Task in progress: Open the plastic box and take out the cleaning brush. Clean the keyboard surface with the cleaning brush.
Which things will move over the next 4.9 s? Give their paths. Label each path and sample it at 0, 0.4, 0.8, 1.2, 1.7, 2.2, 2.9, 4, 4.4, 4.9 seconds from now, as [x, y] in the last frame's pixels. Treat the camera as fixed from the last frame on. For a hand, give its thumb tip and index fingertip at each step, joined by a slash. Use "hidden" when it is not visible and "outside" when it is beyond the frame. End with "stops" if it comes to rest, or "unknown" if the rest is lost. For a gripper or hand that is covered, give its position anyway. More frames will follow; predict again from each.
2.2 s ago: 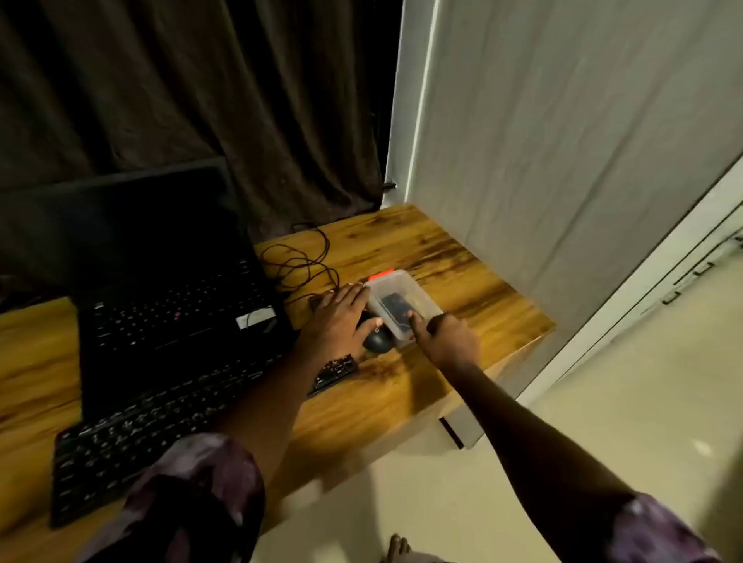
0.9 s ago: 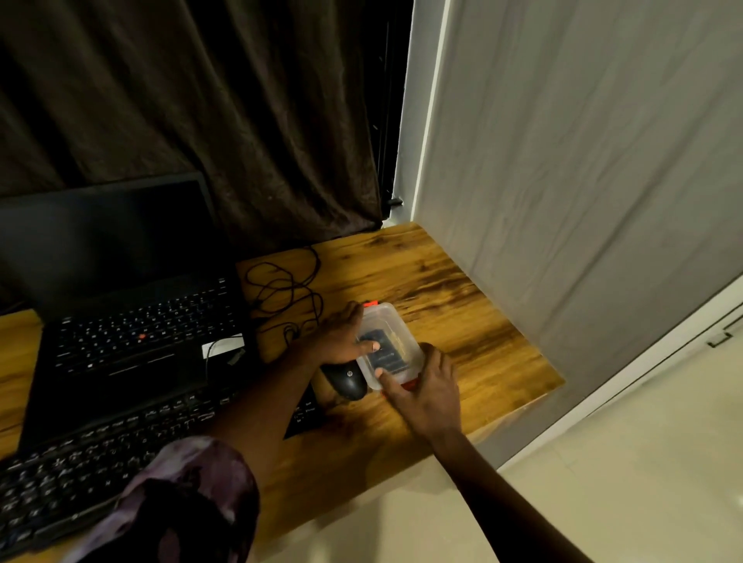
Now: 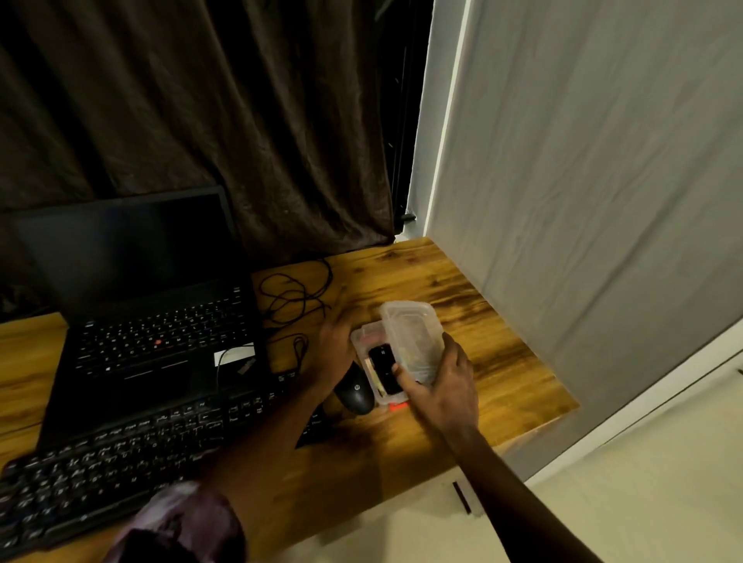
clear plastic box with red latches: [381, 364] [396, 368] stops
clear plastic box lid: [414, 340] [441, 349] [439, 330] [445, 345] stops
black cleaning brush: [384, 367] [398, 372] [399, 364] [400, 363] [395, 345] [344, 360] [198, 371] outside [10, 438] [0, 432]
left hand: [354, 336]/[361, 310] [395, 365]/[391, 344] [417, 380]/[399, 332] [404, 386]/[399, 327] [407, 374]/[393, 297] [352, 395]/[321, 330] [200, 419]/[172, 350] outside outside outside
right hand: [398, 369]/[445, 335] [424, 375]/[466, 350] [458, 352]/[447, 358] [484, 357]/[477, 363] [402, 339]/[400, 350] [351, 358]/[339, 352] [197, 364]/[186, 364] outside [2, 459]/outside outside

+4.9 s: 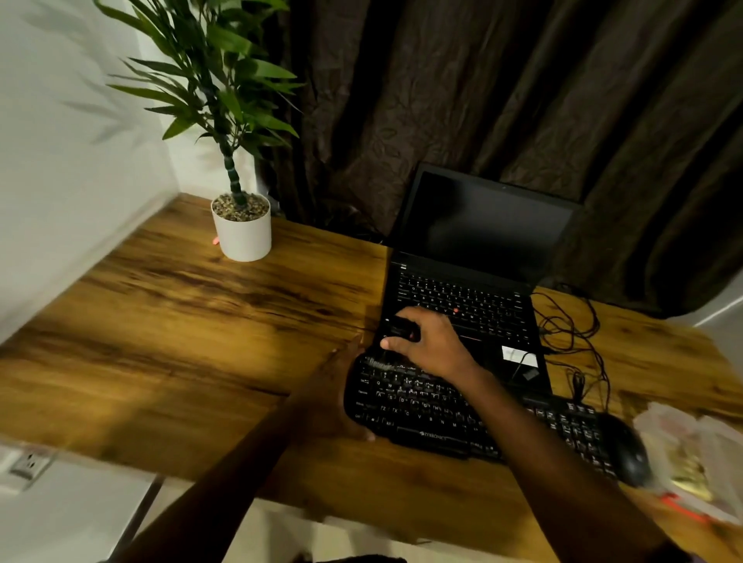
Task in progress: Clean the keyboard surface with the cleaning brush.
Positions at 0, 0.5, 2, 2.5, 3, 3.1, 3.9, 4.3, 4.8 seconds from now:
black cleaning brush: [396, 337] [390, 337] [410, 337] [427, 341] [438, 344] [440, 344] [448, 347] [446, 347] [464, 352]
right hand: [384, 345]/[390, 330] [379, 341]/[387, 326] [403, 341]/[406, 321] [423, 343]/[423, 323] [431, 346]/[431, 326] [433, 345]/[433, 325] [443, 349]/[443, 330] [442, 349]/[443, 331] [462, 353]/[460, 334]

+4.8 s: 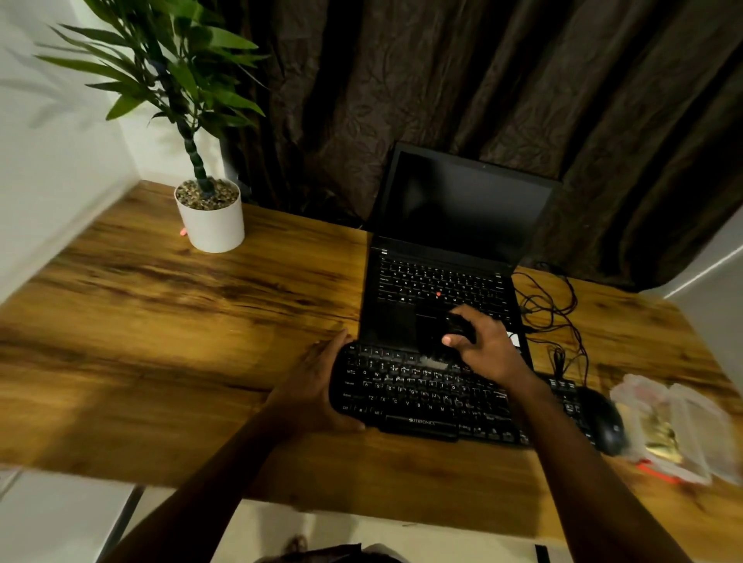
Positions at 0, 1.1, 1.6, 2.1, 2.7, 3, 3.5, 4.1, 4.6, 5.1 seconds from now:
black cleaning brush: [448, 337] [483, 343] [485, 341] [490, 344] [486, 344] [505, 348] [495, 348] [492, 342] stops
right hand: [446, 339]/[444, 319] [482, 345]/[482, 325] [483, 345]/[484, 324] [489, 350]/[490, 328] [481, 348]/[483, 329] [500, 353]/[503, 326] [492, 351]/[494, 330] [492, 346]/[494, 328] [490, 345]/[494, 327] [485, 345]/[487, 327]

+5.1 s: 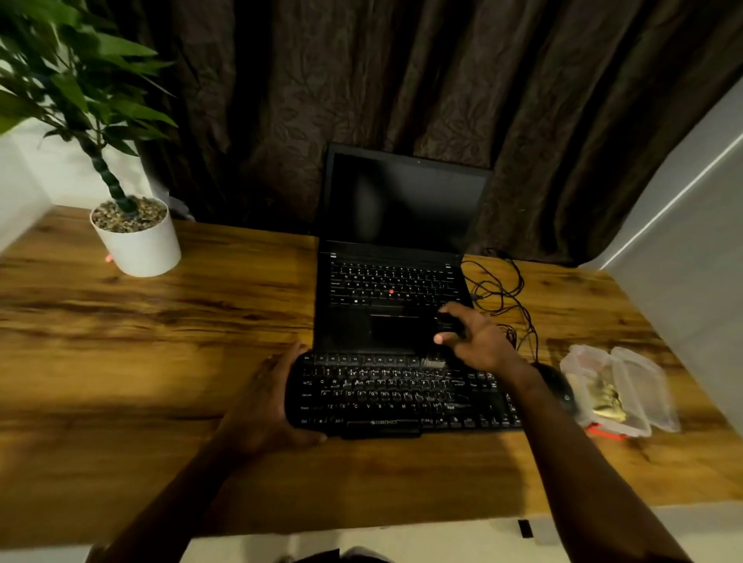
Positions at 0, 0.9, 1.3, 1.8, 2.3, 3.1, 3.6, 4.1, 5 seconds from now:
black cleaning brush: [441, 334] [418, 337] [391, 334] [371, 332] [354, 331] [310, 342] [312, 346] [336, 342] [363, 344]
right hand: [437, 337]/[437, 319] [417, 340]/[413, 319] [390, 338]/[386, 319] [365, 338]/[360, 318] [349, 336]/[345, 317] [305, 344]/[302, 328] [308, 345]/[305, 328] [331, 346]/[329, 324] [362, 346]/[359, 327]

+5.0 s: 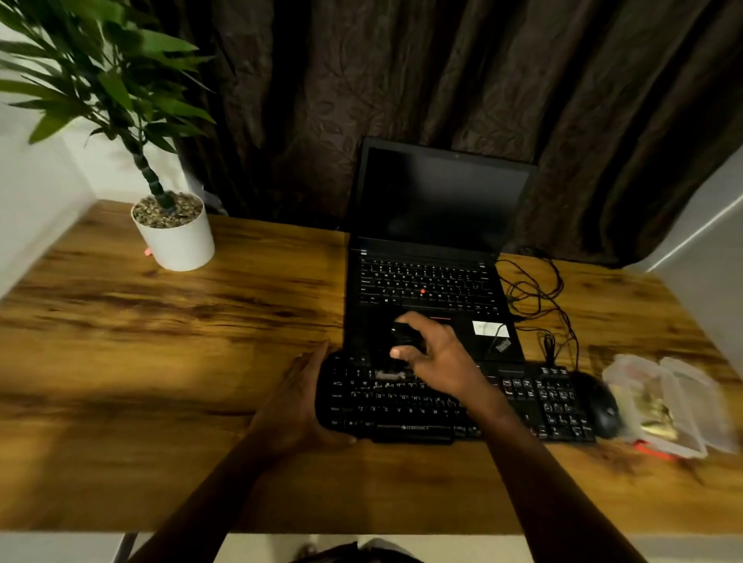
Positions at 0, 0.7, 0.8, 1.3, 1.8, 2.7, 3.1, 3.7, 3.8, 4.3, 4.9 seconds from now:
black cleaning brush: [396, 347] [432, 347] [445, 348] [457, 350] [478, 352] [491, 355] [476, 353] [484, 354] [501, 356] [512, 366] [520, 369]
right hand: [394, 349]/[392, 330] [434, 351]/[430, 331] [445, 352]/[442, 333] [458, 355]/[456, 335] [479, 357]/[477, 337] [494, 359]/[493, 341] [476, 360]/[473, 339] [482, 360]/[481, 340] [501, 362]/[500, 342] [511, 371]/[510, 344] [519, 374]/[517, 346]

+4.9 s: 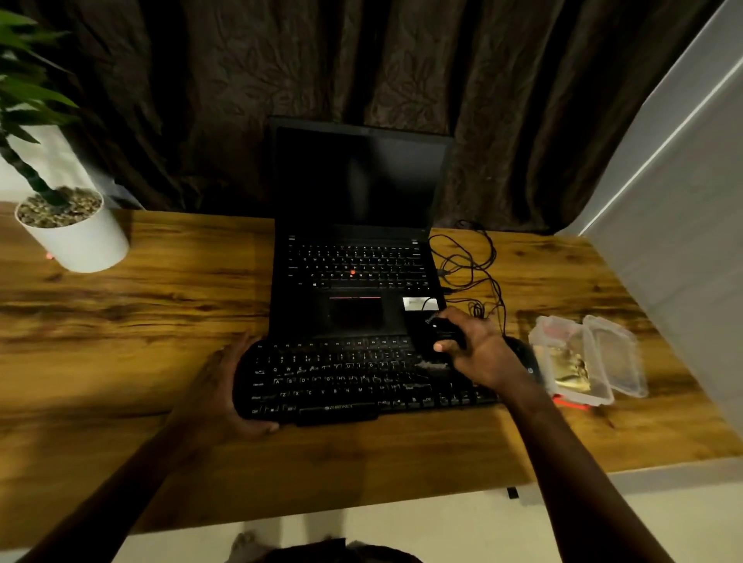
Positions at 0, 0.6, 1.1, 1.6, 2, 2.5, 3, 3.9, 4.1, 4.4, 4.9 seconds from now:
black cleaning brush: [438, 340] [413, 342] [405, 345] [382, 344] [392, 340] [373, 343] [364, 341] [311, 343] [333, 342] [301, 343] [278, 347]
right hand: [437, 345]/[434, 318] [410, 347]/[409, 324] [396, 348]/[398, 331] [377, 346]/[378, 330] [388, 348]/[384, 329] [373, 347]/[368, 332] [364, 346]/[356, 329] [309, 349]/[301, 331] [329, 348]/[323, 331] [296, 351]/[290, 330] [271, 355]/[265, 333]

